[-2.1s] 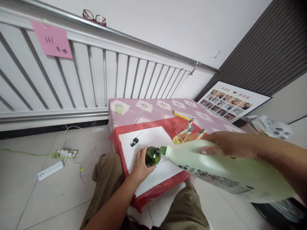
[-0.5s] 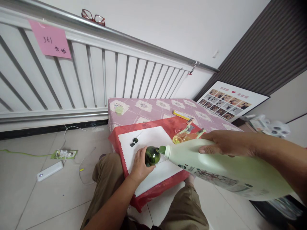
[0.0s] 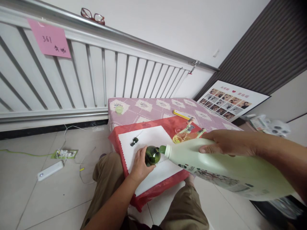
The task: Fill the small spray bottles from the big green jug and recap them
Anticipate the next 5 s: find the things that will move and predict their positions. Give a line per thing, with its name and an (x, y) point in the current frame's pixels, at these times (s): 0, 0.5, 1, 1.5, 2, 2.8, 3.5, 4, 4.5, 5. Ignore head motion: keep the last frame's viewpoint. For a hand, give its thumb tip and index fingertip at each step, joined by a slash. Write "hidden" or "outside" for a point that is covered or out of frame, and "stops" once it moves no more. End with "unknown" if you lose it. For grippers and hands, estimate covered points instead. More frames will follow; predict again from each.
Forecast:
big light green jug: (227, 166) (228, 167) (227, 167) (226, 172) (206, 158) (169, 130) stops
left hand: (152, 165)/(146, 146) (153, 165)/(146, 146) (152, 165)/(146, 146) (153, 164)/(146, 145) (152, 164)/(146, 146) (151, 166)/(143, 146) (147, 155)/(143, 146) (139, 151)/(138, 148) (136, 145)/(132, 138) (138, 142)/(136, 139)
right hand: (199, 150)/(204, 151) (199, 150)/(204, 150) (198, 150)/(203, 150) (202, 155)/(200, 153) (209, 143)/(206, 145) (172, 138)/(172, 138) stops

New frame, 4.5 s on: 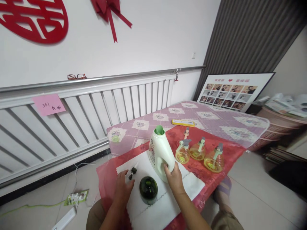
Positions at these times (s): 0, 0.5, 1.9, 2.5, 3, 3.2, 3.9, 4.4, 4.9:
black pump cap with tube: (133, 172) (133, 171) (129, 194) (143, 201) (165, 162) (163, 161) (152, 175) (151, 176) (151, 180)
left hand: (132, 179)/(128, 170) (134, 173)/(133, 169) (128, 200)/(129, 189) (139, 211)/(135, 186) (150, 201)/(141, 176) (152, 198)/(143, 176) (151, 196)/(143, 177) stops
right hand: (165, 164)/(168, 164) (165, 164)/(168, 163) (159, 189)/(156, 177) (147, 206)/(142, 194) (161, 167)/(164, 162) (157, 163)/(162, 159) (147, 181)/(149, 175) (147, 183)/(147, 176) (147, 186)/(148, 172)

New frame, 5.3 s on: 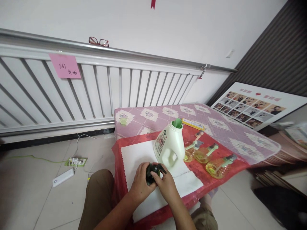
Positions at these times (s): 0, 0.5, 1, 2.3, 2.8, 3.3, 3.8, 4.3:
dark green round bottle: (152, 174) (152, 175) (152, 175) (152, 175) (151, 177) (151, 179) (168, 194) (186, 202)
black pump cap with tube: (157, 169) (157, 169) (157, 169) (156, 169) (156, 169) (162, 174) (182, 182) (199, 187)
left hand: (153, 181)/(150, 164) (151, 181)/(149, 164) (152, 181)/(150, 164) (152, 180)/(149, 164) (152, 180)/(148, 165) (152, 187)/(145, 163) (164, 203)/(158, 174) (178, 213)/(174, 184)
right hand: (154, 171)/(152, 164) (149, 171)/(154, 165) (151, 171)/(154, 166) (152, 172)/(153, 165) (152, 173)/(152, 167) (156, 178)/(157, 170) (171, 200)/(178, 178) (188, 210)/(193, 185)

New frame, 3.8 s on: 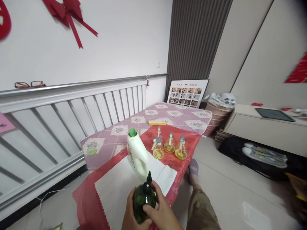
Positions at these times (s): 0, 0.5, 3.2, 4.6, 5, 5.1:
dark green round bottle: (144, 203) (161, 199) (173, 159) stops
black pump cap with tube: (149, 183) (164, 178) (173, 147) stops
left hand: (147, 214)/(134, 188) (157, 216)/(149, 188) unknown
right hand: (146, 207)/(148, 181) (160, 207)/(162, 179) unknown

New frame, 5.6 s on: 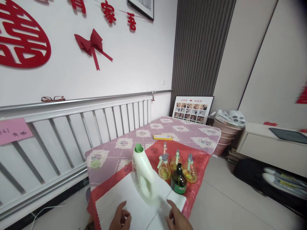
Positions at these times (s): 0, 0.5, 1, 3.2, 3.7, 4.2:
dark green round bottle: (178, 182) (178, 182) (178, 182) (176, 182) (177, 183) (157, 221)
black pump cap with tube: (179, 167) (179, 167) (179, 167) (179, 169) (180, 173) (158, 200)
left hand: (131, 212)/(127, 202) (134, 181)/(125, 162) (135, 177)/(128, 158) unknown
right hand: (169, 216)/(165, 200) (163, 178)/(163, 159) (164, 174)/(163, 155) (176, 171)/(178, 166) (176, 175)/(179, 170) (156, 208)/(156, 196)

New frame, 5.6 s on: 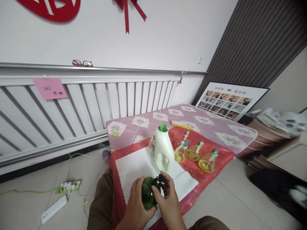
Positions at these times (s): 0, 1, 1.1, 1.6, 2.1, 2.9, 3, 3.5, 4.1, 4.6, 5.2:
big light green jug: (161, 148) (161, 148) (161, 148) (161, 148) (161, 148) (161, 148) (161, 148) (161, 151) (152, 164) (152, 166) (153, 168)
dark green round bottle: (149, 194) (152, 195) (153, 195) (156, 197) (159, 201) (143, 193) (143, 191) (134, 188) (118, 181) (125, 147) (134, 137)
black pump cap with tube: (159, 183) (164, 180) (166, 181) (172, 182) (200, 176) (181, 187) (179, 189) (186, 186) stops
left hand: (149, 202)/(143, 179) (152, 204)/(146, 179) (153, 206)/(147, 180) (159, 211)/(152, 179) (161, 220)/(153, 182) (147, 204)/(136, 177) (145, 203)/(136, 176) (137, 197)/(125, 173) (121, 188)/(110, 168) (128, 155)/(118, 134) (131, 144)/(134, 125)
right hand: (155, 185)/(160, 172) (159, 187)/(166, 170) (158, 188)/(163, 173) (164, 189)/(162, 176) (189, 180)/(186, 171) (181, 189)/(174, 179) (180, 190)/(174, 180) (167, 161)/(168, 157) (162, 174)/(161, 170) (162, 176)/(160, 173) (163, 176)/(162, 175)

